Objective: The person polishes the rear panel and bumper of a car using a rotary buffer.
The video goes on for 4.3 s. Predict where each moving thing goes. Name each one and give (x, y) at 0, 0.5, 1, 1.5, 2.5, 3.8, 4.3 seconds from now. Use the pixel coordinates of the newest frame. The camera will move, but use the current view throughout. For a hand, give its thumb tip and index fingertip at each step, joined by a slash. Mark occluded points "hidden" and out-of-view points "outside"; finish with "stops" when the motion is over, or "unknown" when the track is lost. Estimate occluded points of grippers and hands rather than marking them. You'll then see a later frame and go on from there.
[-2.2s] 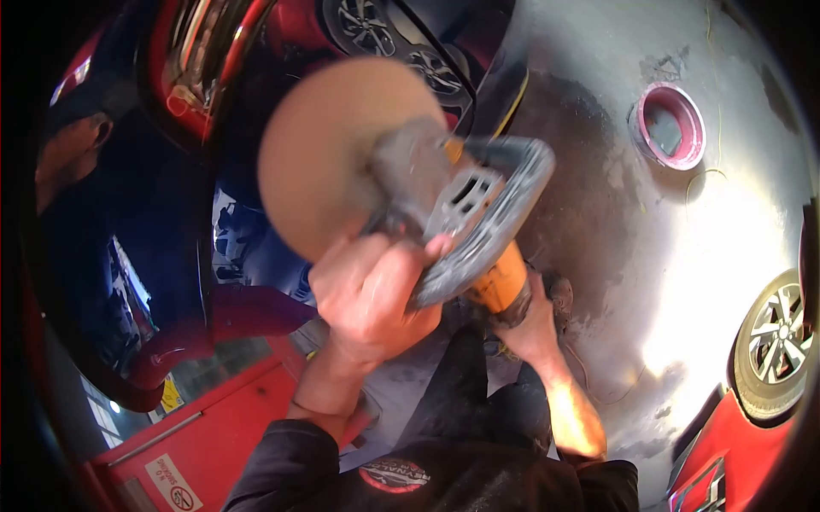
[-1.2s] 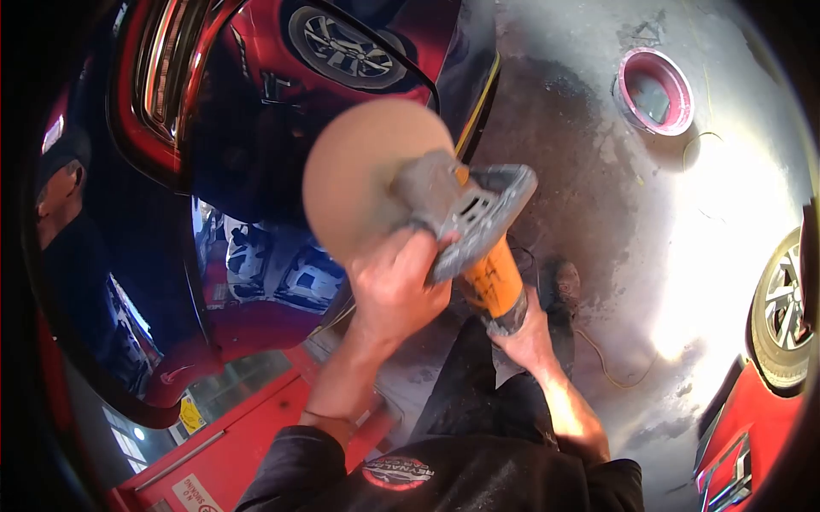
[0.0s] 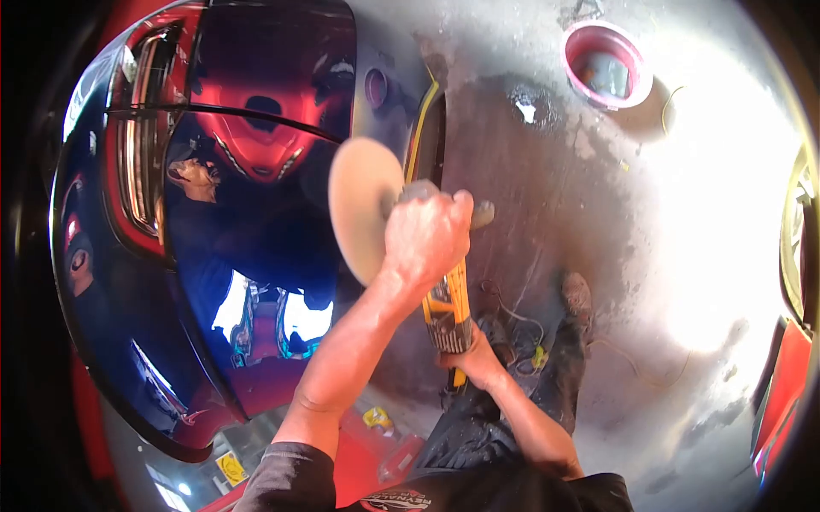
orange rotary buffer with wool pad: (425, 237) (450, 189) (446, 208) (424, 264) (395, 355) (388, 322) (372, 280)
left hand: (453, 216)/(450, 213) (475, 141)/(473, 144) (474, 156)/(478, 158) (456, 230)/(456, 229) (419, 347)/(420, 347) (402, 310)/(394, 303) (376, 273)/(382, 262)
right hand: (438, 360)/(444, 321) (466, 307)/(470, 281) (467, 331)/(467, 307) (449, 385)/(449, 363) (402, 442)/(407, 418) (417, 414)/(424, 376) (425, 384)/(431, 344)

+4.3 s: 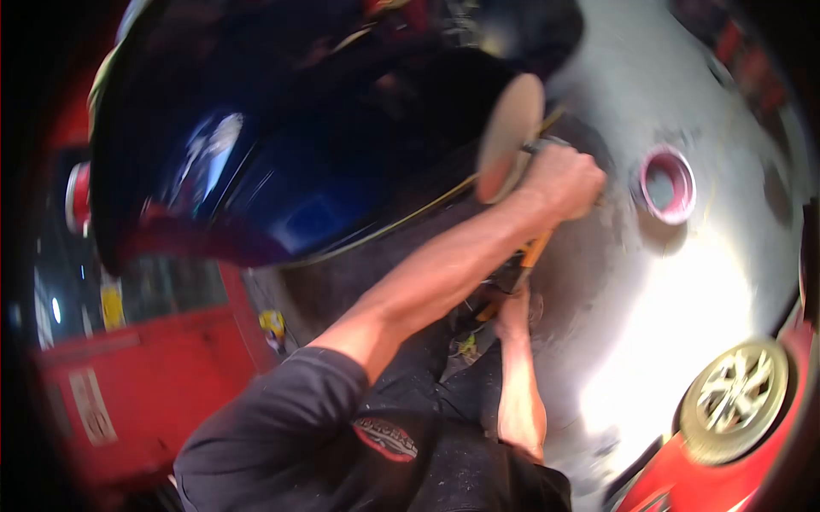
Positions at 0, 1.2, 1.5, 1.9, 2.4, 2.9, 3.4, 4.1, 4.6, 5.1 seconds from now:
orange rotary buffer with wool pad: (528, 192) (465, 309) (464, 307) (482, 246) (388, 251) (281, 291) (257, 283) (243, 271) (206, 292) (210, 294)
left hand: (572, 193)/(575, 190) (478, 331)/(471, 325) (476, 333)/(468, 327) (459, 297)/(445, 287) (339, 299)/(327, 296) (258, 321)/(258, 320) (240, 310)/(237, 312) (219, 302)/(221, 308) (200, 311)/(201, 313) (200, 312)/(203, 312)
right hand: (481, 293)/(498, 265) (507, 378)/(516, 342) (507, 380)/(511, 343) (505, 353)/(526, 310) (424, 327)/(455, 298) (334, 325)/(333, 297) (311, 304)/(304, 279) (305, 307)/(294, 280) (246, 303)/(229, 284) (250, 297)/(228, 279)

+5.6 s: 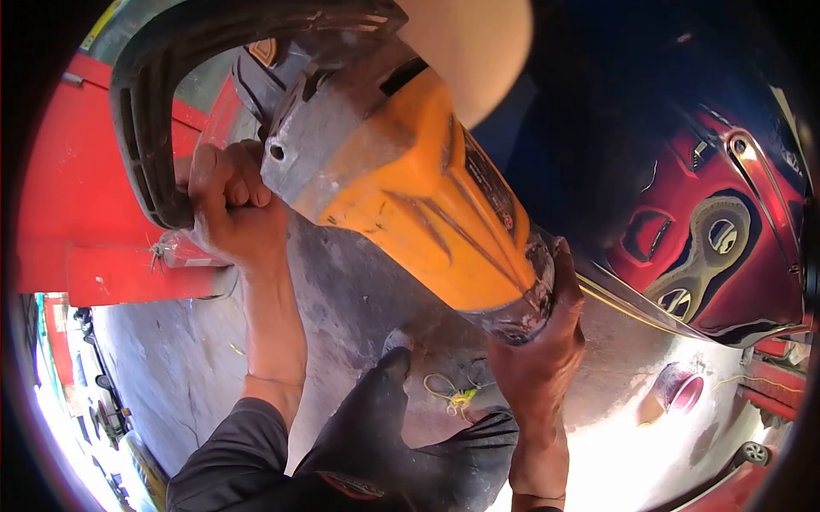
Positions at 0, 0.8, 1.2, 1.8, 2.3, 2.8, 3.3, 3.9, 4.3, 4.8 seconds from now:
orange rotary buffer with wool pad: (365, 147) (548, 256) (439, 192) (564, 234) (630, 291) (668, 336) (684, 360) (700, 370) (712, 376) (714, 370)
left hand: (212, 146)/(222, 201) (349, 245)/(346, 309) (249, 203)/(252, 255) (316, 260)/(325, 309) (461, 365)/(430, 401) (577, 431)/(543, 461) (637, 449)/(598, 467) (673, 442)/(645, 464) (696, 444)/(672, 466) (676, 453)/(647, 475)
right hand: (494, 307)/(559, 248) (549, 378)/(632, 344) (536, 347)/(595, 287) (573, 380)/(651, 332) (604, 397)/(674, 359) (619, 419)/(680, 385) (628, 427)/(688, 398) (644, 429)/(697, 406) (657, 429)/(700, 407) (660, 429)/(707, 401)

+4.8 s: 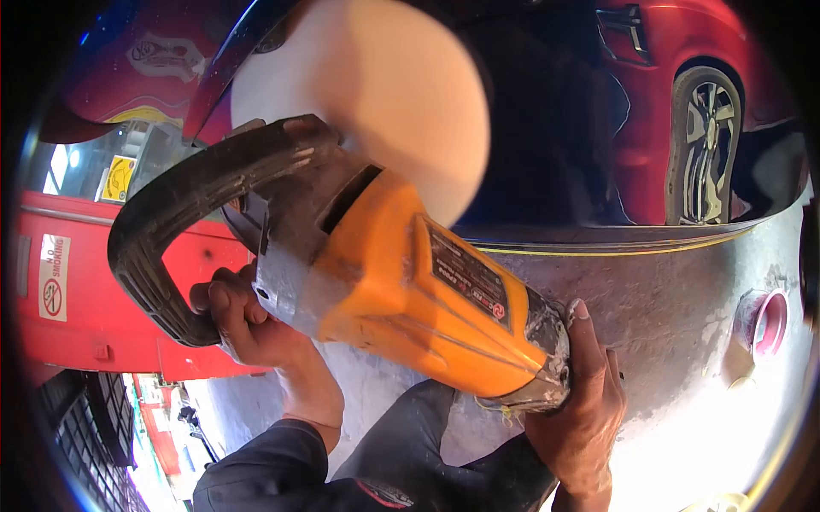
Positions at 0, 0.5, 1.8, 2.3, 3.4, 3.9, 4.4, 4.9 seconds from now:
orange rotary buffer with wool pad: (348, 233) (460, 252) (753, 276) (684, 260) (676, 299) hidden (719, 320) (804, 287)
left hand: (223, 286)/(230, 310) (261, 293)/(266, 324) (770, 349)/(758, 366) (643, 370)/(579, 398) (652, 396)/(640, 404) unknown
right hand: (539, 371)/(577, 301) (566, 398)/(648, 338) (684, 426)/(737, 383) (631, 432)/(699, 385) (610, 429)/(684, 383) (705, 393)/(739, 363) (631, 436)/(671, 397) (710, 407)/(736, 380)

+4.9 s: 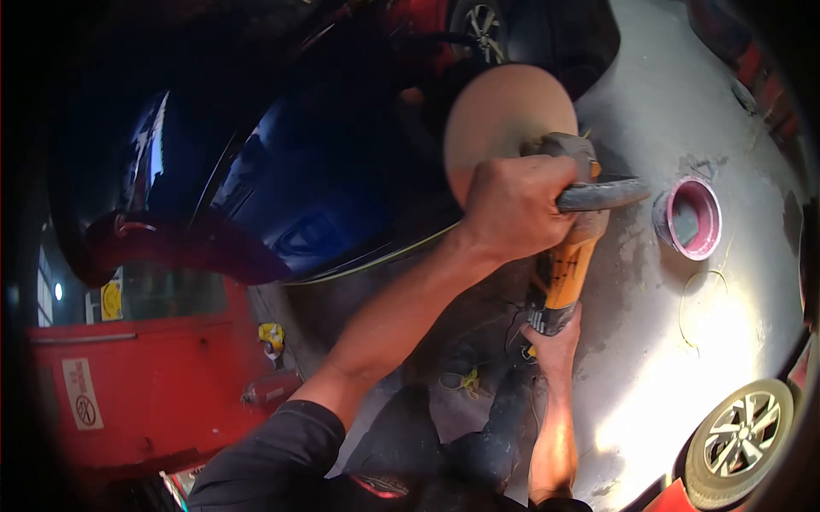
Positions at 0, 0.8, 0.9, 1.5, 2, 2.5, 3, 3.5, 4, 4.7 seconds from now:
orange rotary buffer with wool pad: (557, 186) (491, 320) (488, 323) (441, 326) (326, 377) (302, 404) (309, 418) (306, 432) (289, 441) (311, 401)
left hand: (577, 198)/(559, 191) (511, 333)/(504, 327) (507, 334)/(500, 328) (455, 350)/(443, 348) (337, 374)/(340, 369) (295, 400)/(299, 399) (298, 414)/(302, 417) (297, 427)/(300, 431) (284, 439)/(287, 441) (307, 403)/(311, 405)
right hand: (525, 325)/(563, 294) (479, 405)/(497, 381) (478, 407)/(494, 385) (535, 378)/(549, 362) (438, 144)/(438, 14) (76, 209)/(73, 194) (94, 223)/(93, 209) (87, 234)/(88, 220) (74, 257)/(75, 241) (369, 403)/(381, 411)

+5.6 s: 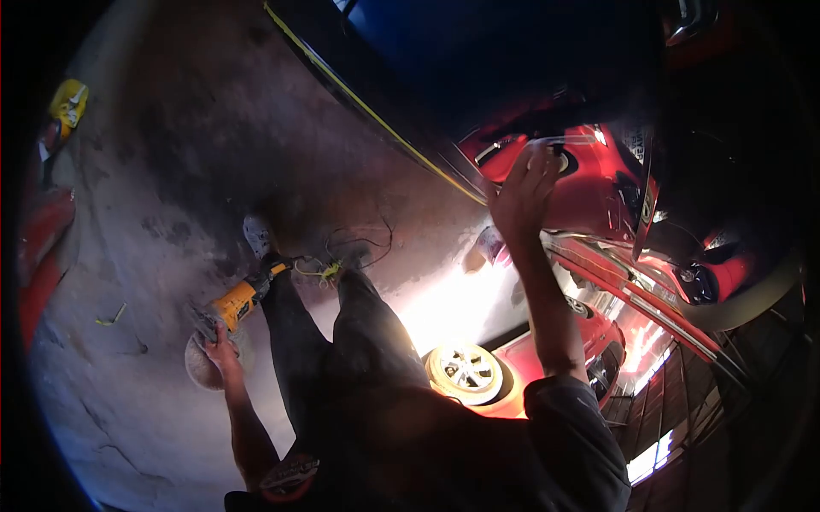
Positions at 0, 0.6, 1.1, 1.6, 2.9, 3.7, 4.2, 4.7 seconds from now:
orange rotary buffer with wool pad: (222, 320) (217, 319) (220, 323) (243, 332) (411, 478) (365, 450) (397, 336) (386, 235)
left hand: (218, 323)/(219, 325) (217, 322)/(215, 321) (213, 321)/(206, 315) (226, 320)/(220, 320) outside outside (451, 503)/(454, 501) (453, 299)/(441, 284)
right hand: (479, 175)/(529, 140) (434, 102)/(499, 44) (506, 163)/(558, 156) (417, 318)/(417, 312) (453, 421)/(436, 409) (413, 382)/(376, 358) (319, 357)/(282, 322) (184, 344)/(270, 302)

